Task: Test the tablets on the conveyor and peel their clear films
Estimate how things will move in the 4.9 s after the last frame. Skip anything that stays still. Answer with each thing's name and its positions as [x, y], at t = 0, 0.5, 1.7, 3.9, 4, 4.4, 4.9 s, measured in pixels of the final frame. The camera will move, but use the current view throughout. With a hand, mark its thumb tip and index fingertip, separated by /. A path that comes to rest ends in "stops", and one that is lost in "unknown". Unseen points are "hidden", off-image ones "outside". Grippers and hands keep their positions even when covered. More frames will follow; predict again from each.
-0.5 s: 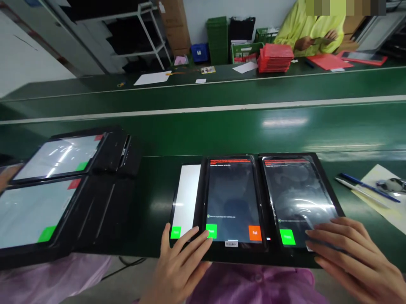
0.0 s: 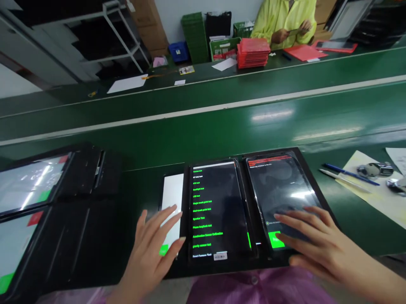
black tray with two tablets: [251, 208] [251, 208] [251, 208] [249, 175] [240, 145] [236, 124] [236, 124]
left hand: [174, 233]/[181, 213] [196, 195]/[199, 186] [190, 189]/[192, 178] [174, 172]/[189, 185] [177, 143]/[187, 158] [165, 155]/[168, 163] [226, 205]/[222, 195]
right hand: [289, 250]/[278, 234] [270, 184]/[263, 182] [290, 169]/[279, 158] unknown

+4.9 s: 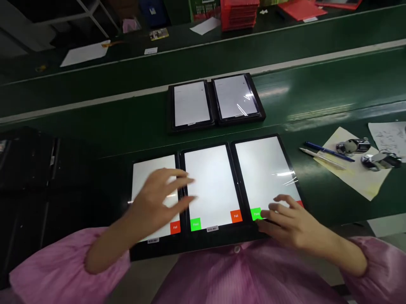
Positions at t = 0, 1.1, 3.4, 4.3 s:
clear screen film: [266, 176] [264, 135] [272, 227] [284, 226]
left hand: [189, 192]/[190, 182] [234, 131]/[231, 134] [219, 145]/[223, 147] [198, 228]/[193, 240]
right hand: [267, 219]/[261, 224] [298, 215]/[305, 188] [324, 262]/[298, 250] [331, 230]/[300, 225]

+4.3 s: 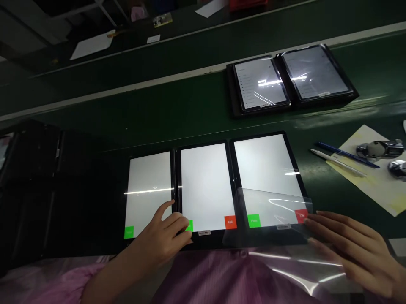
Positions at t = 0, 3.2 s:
clear screen film: [282, 241] [257, 179]
clear screen film: [149, 193] [126, 191]
left hand: [189, 231]/[183, 243] [87, 184]/[90, 189]
right hand: [339, 252]/[302, 241] [226, 194]/[208, 177]

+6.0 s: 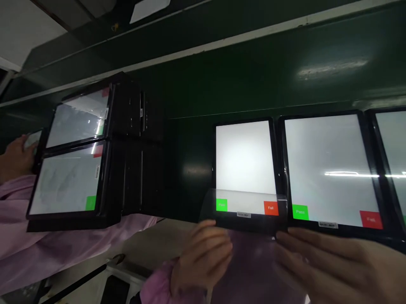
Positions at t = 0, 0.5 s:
clear screen film: [244, 241] [247, 168]
left hand: [225, 252]/[234, 246] [208, 185]/[216, 168]
right hand: outside/[277, 270] [313, 191]/[292, 180]

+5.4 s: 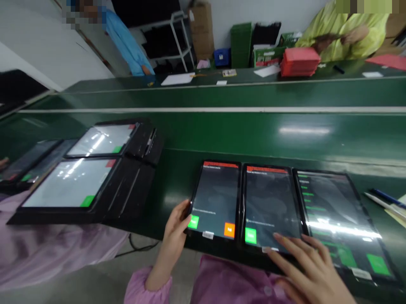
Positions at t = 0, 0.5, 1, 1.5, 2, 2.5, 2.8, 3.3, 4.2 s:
left hand: [190, 215]/[187, 204] [186, 219]/[186, 204] [216, 171]/[219, 162] [262, 183]/[266, 172] [206, 174]/[207, 171] unknown

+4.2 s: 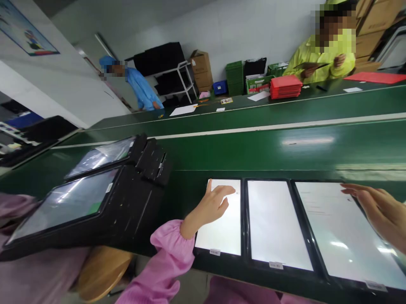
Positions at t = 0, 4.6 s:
black tray with two tablets: [82, 182] [148, 238]
right hand: [352, 191]/[335, 190] [186, 185]/[180, 199]

